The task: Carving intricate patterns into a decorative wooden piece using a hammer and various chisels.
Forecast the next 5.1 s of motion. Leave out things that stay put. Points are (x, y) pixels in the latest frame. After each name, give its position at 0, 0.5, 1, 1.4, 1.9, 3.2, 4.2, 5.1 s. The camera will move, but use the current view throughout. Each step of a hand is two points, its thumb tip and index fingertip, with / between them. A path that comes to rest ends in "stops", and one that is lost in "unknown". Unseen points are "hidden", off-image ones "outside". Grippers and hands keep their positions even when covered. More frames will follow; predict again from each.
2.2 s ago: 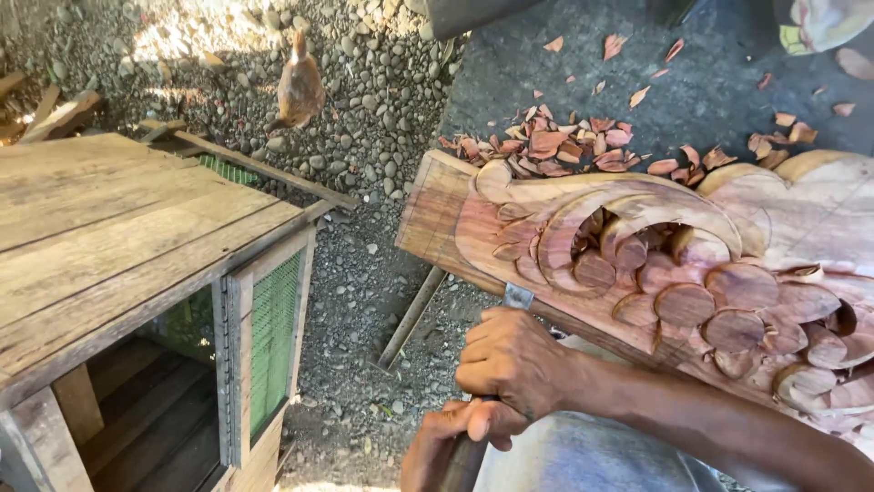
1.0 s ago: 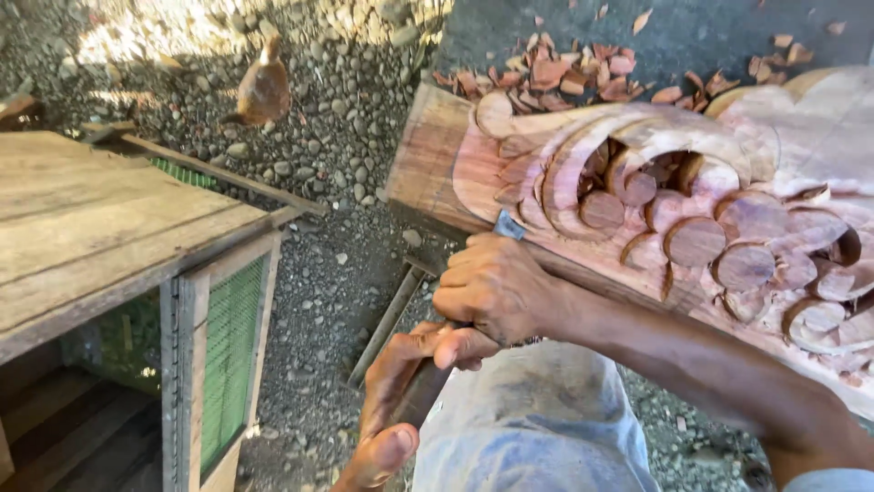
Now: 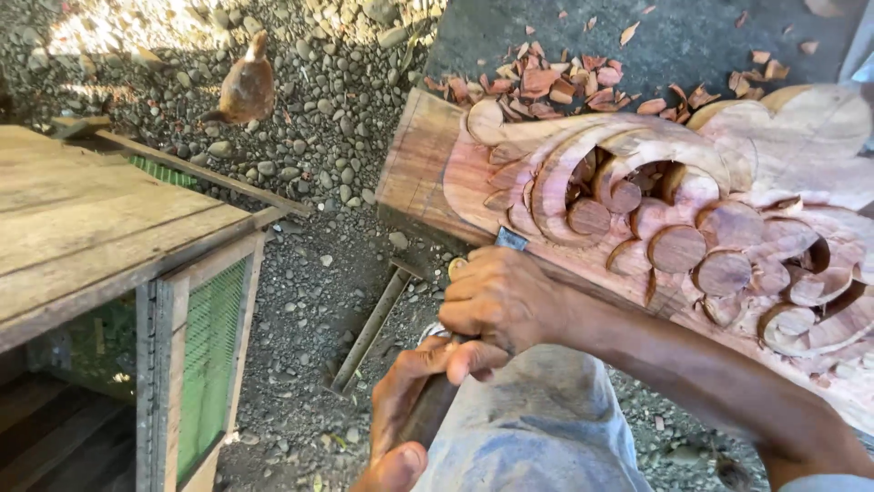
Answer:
flat steel chisel with dark wooden handle: (455, 348) (477, 381) (471, 362) (477, 376) (478, 356) (500, 396) (505, 410) (515, 412)
left hand: (414, 447)/(463, 359) (468, 417)/(477, 401) (436, 462)/(473, 381) (453, 471)/(481, 391) (444, 471)/(485, 380) outside/(502, 406) outside/(502, 417) (501, 442)/(511, 427)
right hand: (462, 393)/(485, 328) (481, 422)/(498, 355) (473, 409)/(496, 341) (476, 412)/(502, 348) (473, 391)/(502, 337) (489, 387)/(521, 364) (490, 398)/(523, 376) (500, 400)/(535, 387)

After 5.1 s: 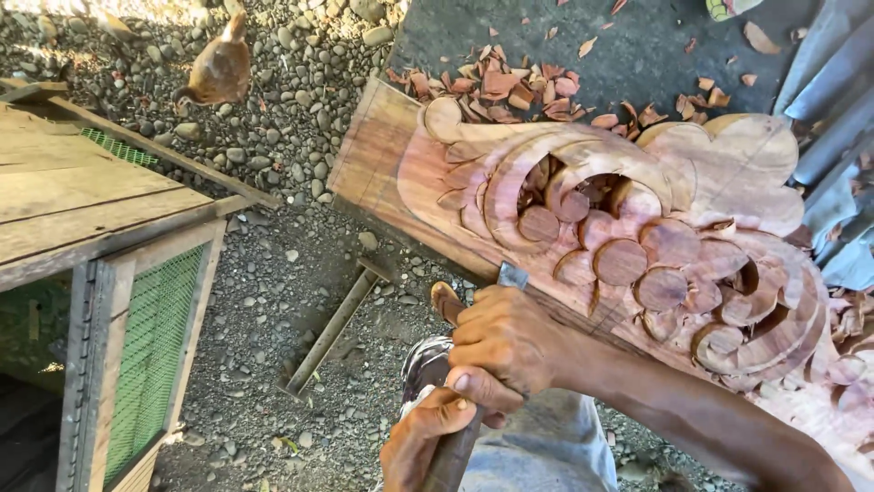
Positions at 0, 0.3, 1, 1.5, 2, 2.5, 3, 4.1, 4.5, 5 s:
flat steel chisel with dark wooden handle: (471, 392) (466, 363) (482, 388) (461, 344) (477, 391) (464, 387) (479, 402) (486, 391) (488, 396) (476, 379)
left hand: (456, 423)/(467, 409) (434, 427)/(475, 376) (467, 431)/(476, 402) (440, 435)/(472, 405) (458, 419)/(472, 409) outside/(458, 400) outside/(474, 415) outside/(484, 409) outside/(483, 408) (459, 466)/(454, 395)
right hand: (456, 376)/(492, 367) (453, 357)/(485, 347) (465, 369)/(497, 361) (447, 335)/(477, 334) (468, 374)/(494, 369) (451, 367)/(476, 359) (465, 381)/(491, 379) (472, 368)/(501, 368) (469, 374)/(499, 369) (457, 362)/(491, 357)

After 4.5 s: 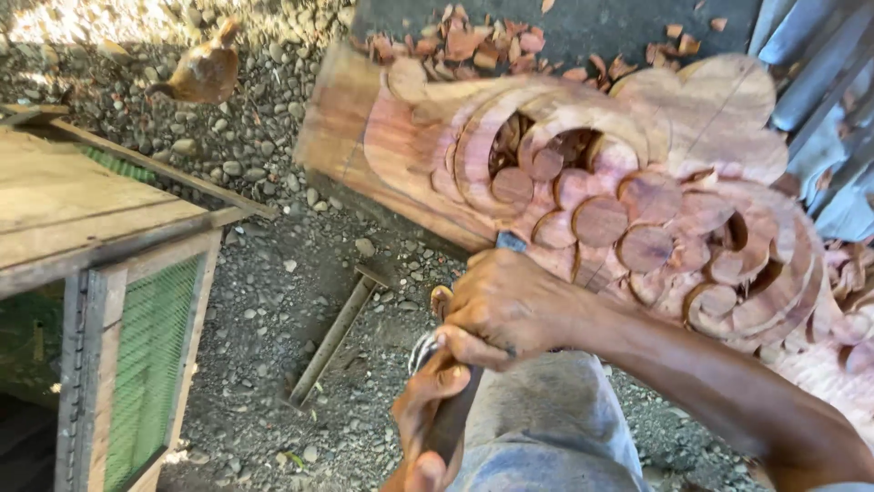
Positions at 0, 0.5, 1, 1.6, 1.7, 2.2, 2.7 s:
flat steel chisel with dark wooden handle: (467, 359) (457, 346) (458, 352) (465, 331) (461, 344) (606, 442) (573, 430)
left hand: (426, 457)/(462, 371) (442, 433)/(440, 367) (396, 457)/(390, 462) (427, 428)/(417, 443) (427, 416)/(415, 444) (501, 247)/(520, 214) (522, 299)/(519, 261)
right hand: (447, 339)/(480, 334) (434, 327)/(471, 323) (435, 332)/(474, 327) (437, 319)/(472, 315) (443, 330)/(477, 324) (582, 427)/(601, 431) (557, 419)/(579, 416)

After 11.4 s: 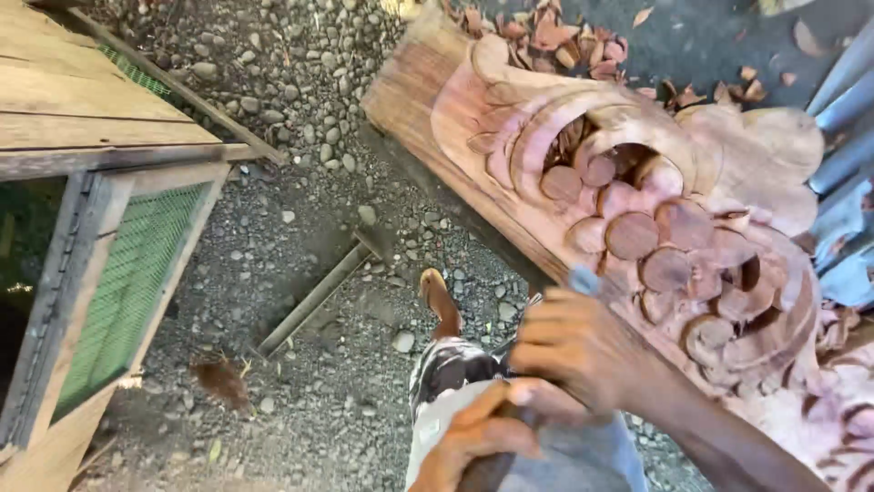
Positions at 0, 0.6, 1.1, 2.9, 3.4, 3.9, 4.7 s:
flat steel chisel with dark wooden handle: (526, 390) (478, 359) (615, 436) (524, 395) (529, 386) (526, 427) (528, 435)
left hand: (524, 476)/(524, 453) (447, 458)/(490, 416) (496, 425)/(517, 377) unknown
right hand: (518, 410)/(544, 387) (463, 343)/(487, 342) (582, 437)/(582, 420) (512, 381)/(533, 382) (511, 353)/(526, 358) (511, 392)/(529, 387) (513, 417)/(524, 410)

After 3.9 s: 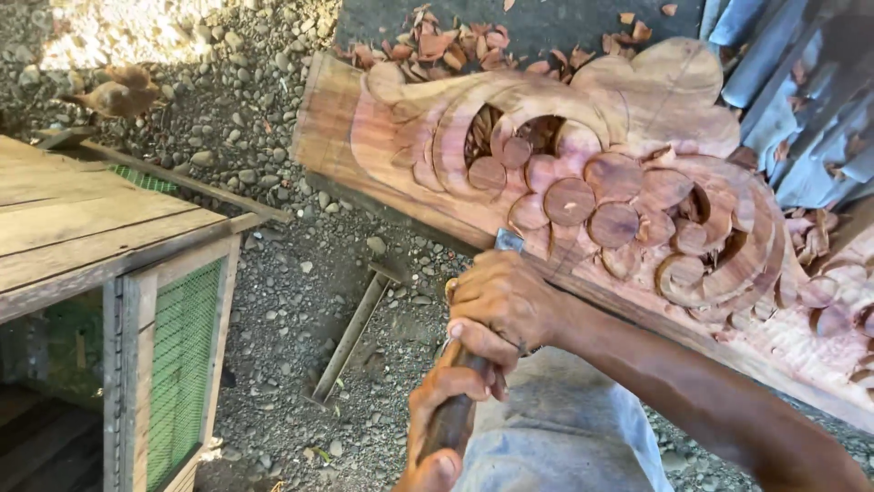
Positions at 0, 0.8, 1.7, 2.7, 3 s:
flat steel chisel with dark wooden handle: (471, 353) (478, 360) (477, 352) (495, 359) (482, 330)
left hand: (445, 457)/(486, 388) (446, 466)/(487, 403) (458, 461)/(491, 399) (497, 387)/(507, 404) (486, 412)/(502, 403)
right hand: (457, 327)/(481, 319) (465, 348)/(481, 341) (465, 345)/(487, 340) (482, 345)/(508, 340) (463, 323)/(490, 319)

